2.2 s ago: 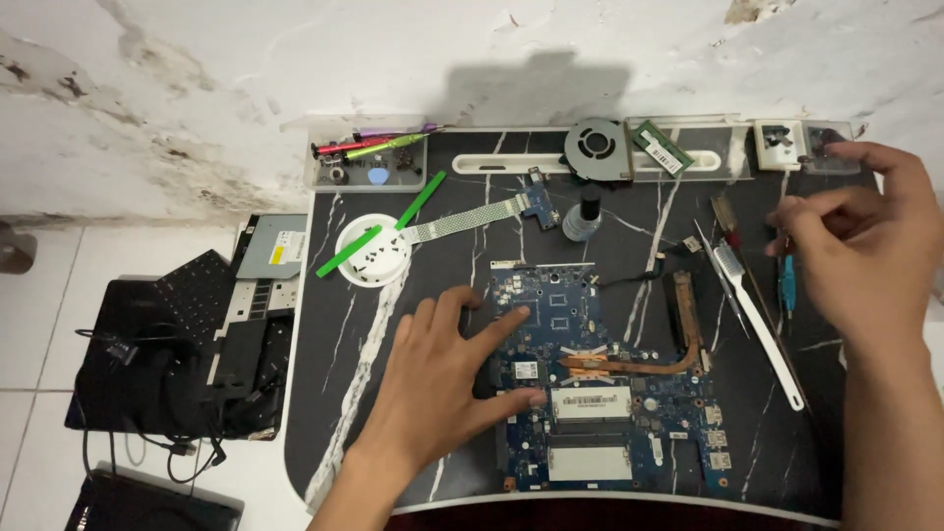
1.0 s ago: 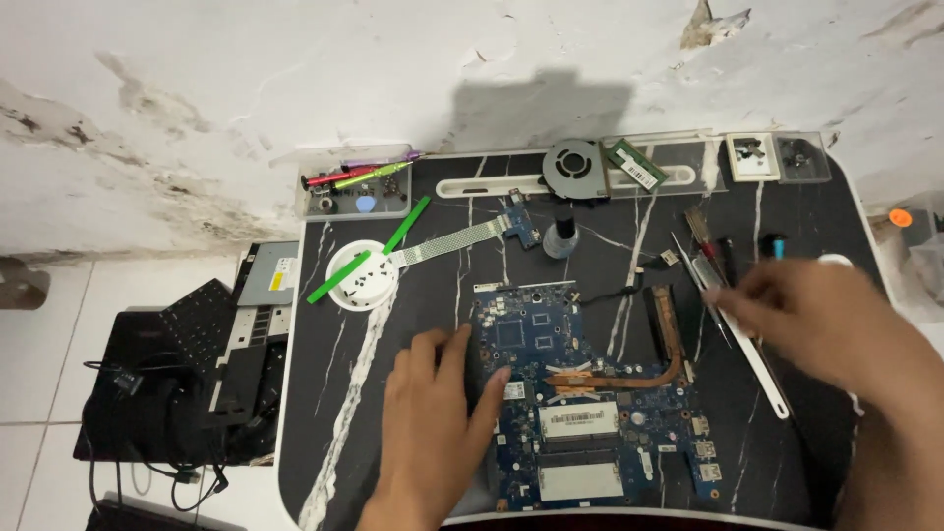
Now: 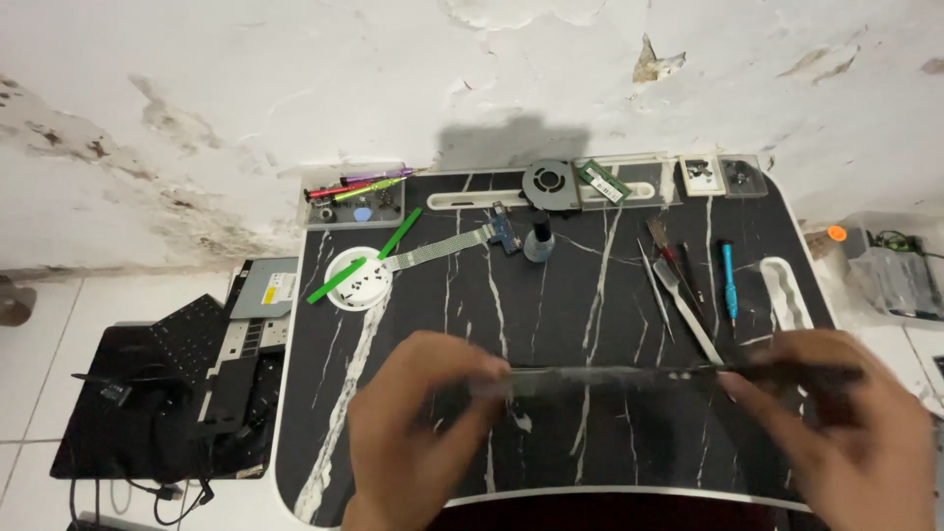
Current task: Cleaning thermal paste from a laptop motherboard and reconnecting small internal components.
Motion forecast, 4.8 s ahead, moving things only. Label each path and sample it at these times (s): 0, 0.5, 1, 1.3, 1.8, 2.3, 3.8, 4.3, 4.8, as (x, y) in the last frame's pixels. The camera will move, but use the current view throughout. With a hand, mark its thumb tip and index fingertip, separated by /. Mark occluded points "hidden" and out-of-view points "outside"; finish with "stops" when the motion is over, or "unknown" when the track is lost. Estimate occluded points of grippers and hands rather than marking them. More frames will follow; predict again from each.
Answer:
blue laptop motherboard with copper heat pipe: (619, 378) (615, 390) (615, 401) (627, 405) (623, 430) (652, 437) (583, 305) (578, 305) (612, 365)
left hand: (493, 384)/(490, 365) (508, 454)/(519, 437) (503, 458)/(512, 443) (518, 414)/(501, 410) (508, 367)/(495, 371) (495, 348)/(501, 358) (495, 273)/(500, 278) (488, 270)/(492, 273) (509, 276)/(467, 282)
right hand: (728, 377)/(761, 372) (729, 388)/(773, 373) (751, 383)/(794, 377) (754, 386)/(778, 376) (738, 376)/(765, 344) (779, 361)/(783, 342) unknown

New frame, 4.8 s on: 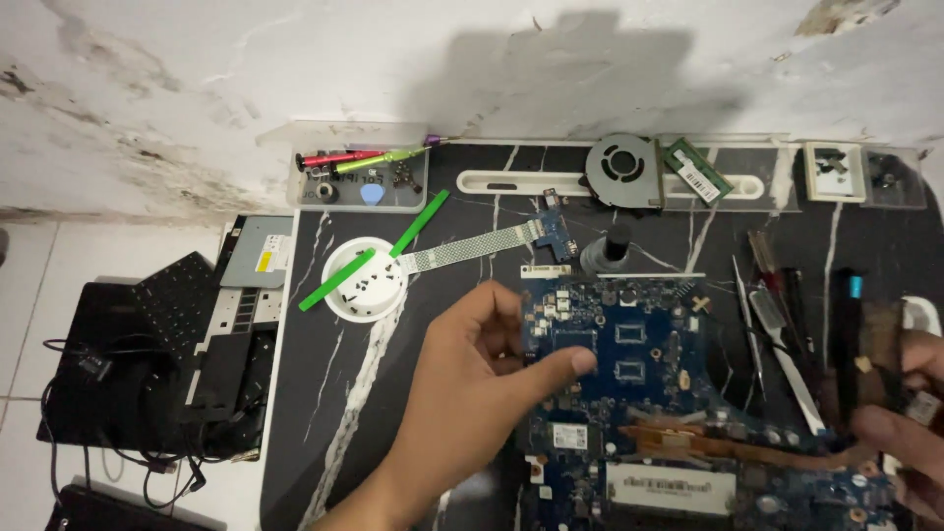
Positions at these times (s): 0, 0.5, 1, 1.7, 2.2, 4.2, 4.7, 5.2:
blue laptop motherboard with copper heat pipe: (686, 440) (678, 437) (669, 440) (647, 432) (646, 433) (687, 491) (684, 489) (682, 514)
left hand: (581, 352)/(518, 350) (555, 333)/(511, 358) (580, 354)/(503, 350) (597, 366)/(507, 344) (583, 349)/(502, 349) unknown
right hand: (852, 400)/(868, 379) (825, 379)/(835, 372) (808, 385)/(826, 376) (785, 394)/(809, 363) (780, 392)/(804, 384) (933, 490)/(915, 431) (895, 502)/outside (899, 509)/outside

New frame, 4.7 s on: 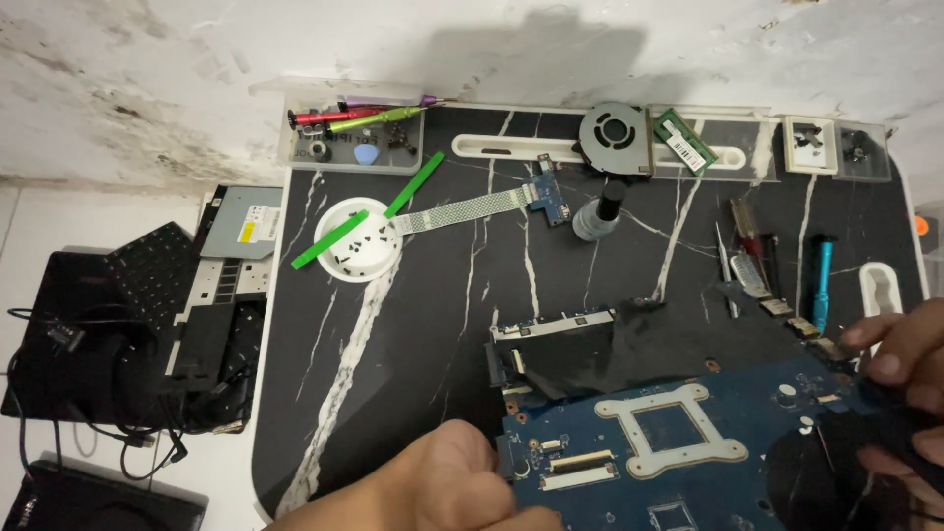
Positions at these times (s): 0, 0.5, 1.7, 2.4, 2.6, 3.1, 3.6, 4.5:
blue laptop motherboard with copper heat pipe: (671, 442) (675, 456) (680, 446) (645, 417) (645, 403) (650, 395) (649, 392) (633, 394)
right hand: (864, 444)/(918, 437) (866, 452)/(921, 443) (894, 433)/(928, 411) (828, 367)/(828, 339) (787, 330)/(784, 308) (786, 320)/(783, 299) (788, 321)/(786, 299) (777, 352)/(770, 305)

